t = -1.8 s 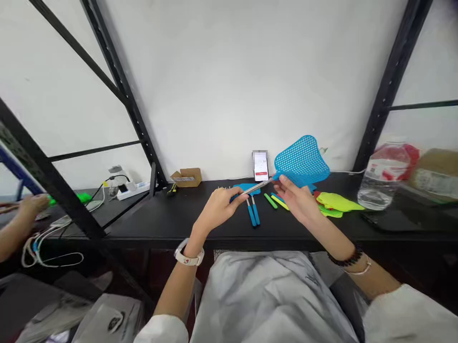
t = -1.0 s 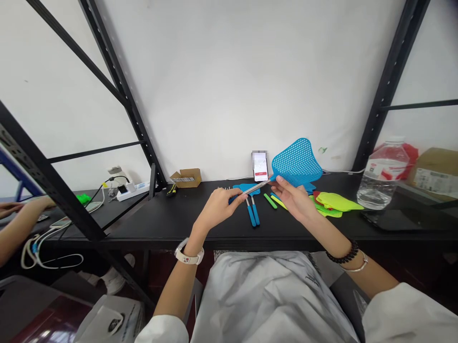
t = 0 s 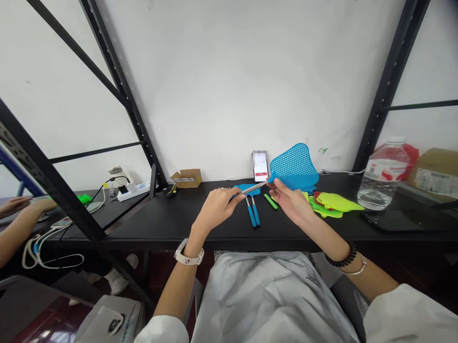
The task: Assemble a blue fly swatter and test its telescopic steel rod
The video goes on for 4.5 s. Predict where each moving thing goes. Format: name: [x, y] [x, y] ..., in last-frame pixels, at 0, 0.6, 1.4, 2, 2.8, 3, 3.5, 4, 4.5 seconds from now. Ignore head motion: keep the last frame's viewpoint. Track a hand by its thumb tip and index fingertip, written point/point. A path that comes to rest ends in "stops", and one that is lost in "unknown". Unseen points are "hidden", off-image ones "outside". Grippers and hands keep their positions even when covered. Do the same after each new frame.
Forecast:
blue telescopic fly swatter: [273, 179] [274, 181] [271, 181] [271, 182] [277, 180] [281, 178] [300, 166] [311, 149] [330, 165]
left hand: [246, 196]/[240, 201] [243, 199]/[241, 212] [246, 197]/[239, 198] [247, 197]/[239, 198] [253, 197]/[247, 200] [256, 197]/[253, 202] [245, 196]/[239, 205] [254, 195]/[250, 207] [287, 211]/[280, 222]
right hand: [276, 180]/[275, 181] [276, 184]/[274, 185] [275, 182]/[275, 185] [274, 183]/[274, 185] [271, 184]/[271, 185] [275, 181]/[275, 184] [310, 159]/[310, 163] [311, 160]/[290, 156] [312, 157]/[326, 179]

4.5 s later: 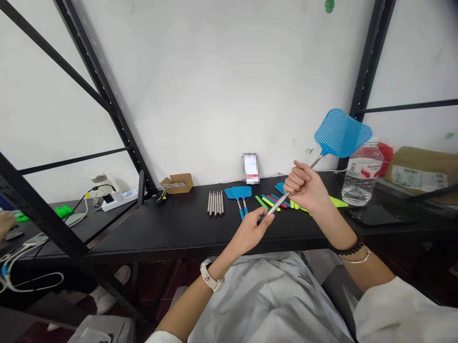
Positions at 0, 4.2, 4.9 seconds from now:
blue telescopic fly swatter: [311, 167] [324, 160] [317, 123]
left hand: [274, 213]/[268, 225] [220, 249]/[210, 262] [257, 254]/[259, 270]
right hand: [295, 160]/[309, 180] [380, 114]/[350, 112] [309, 125]/[303, 148]

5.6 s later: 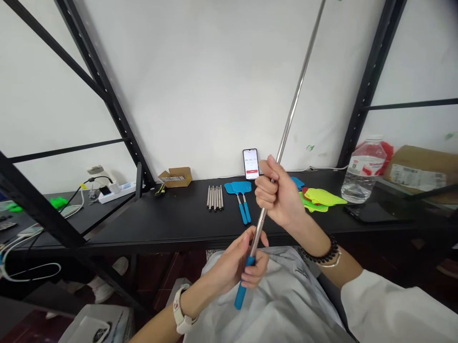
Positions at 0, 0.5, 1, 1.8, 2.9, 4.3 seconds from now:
blue telescopic fly swatter: [290, 119] [299, 139] [272, 177] [272, 209] [253, 197] [181, 184]
left hand: [249, 231]/[264, 250] [253, 244]/[253, 268] [212, 253]/[205, 275] [156, 273]/[158, 275] [259, 198]/[256, 213] [180, 169]/[186, 180]
right hand: [269, 156]/[275, 179] [274, 161]/[286, 177] [279, 169]/[270, 167] [294, 175]/[289, 187] [306, 175]/[292, 174] [271, 188]/[257, 168]

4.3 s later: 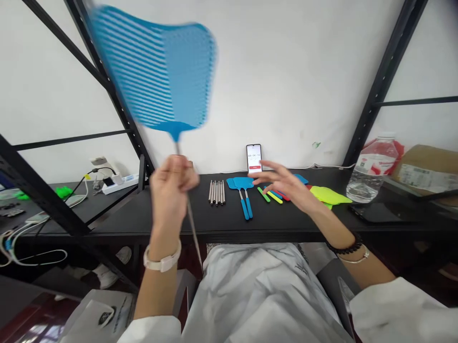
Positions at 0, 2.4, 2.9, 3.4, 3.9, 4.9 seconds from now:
blue telescopic fly swatter: [182, 176] [138, 177] [219, 170] [228, 170] [238, 173] [213, 181]
right hand: [276, 183]/[261, 162] [291, 178]/[298, 178] [317, 163]/[326, 166] [323, 159]/[333, 163] [348, 148]/[353, 156] [309, 178]/[317, 178]

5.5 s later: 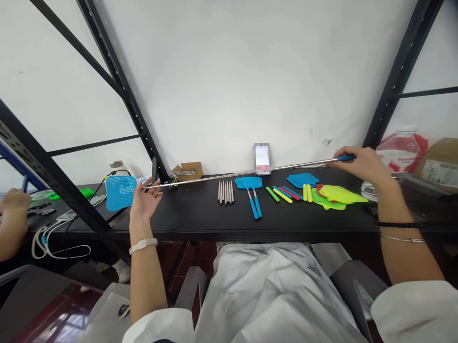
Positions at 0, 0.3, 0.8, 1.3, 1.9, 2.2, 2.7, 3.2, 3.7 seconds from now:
blue telescopic fly swatter: [233, 174] [229, 170] [230, 163] [212, 174] [213, 174] [216, 176] [233, 172] [233, 159] [249, 177]
left hand: [141, 182]/[152, 180] [144, 183]/[155, 178] [111, 181]/[124, 176] [97, 185]/[117, 174] [124, 175]/[133, 168] [130, 170]/[142, 164] [164, 164]/[176, 159] [208, 134]/[221, 133] [234, 134]/[240, 141]
right hand: [328, 163]/[336, 161] [327, 159]/[336, 158] [329, 162]/[339, 162] [322, 167]/[327, 169] [305, 173]/[303, 176] [290, 179]/[292, 184] [298, 181]/[300, 184] [264, 203]/[277, 206] [256, 221]/[272, 222]

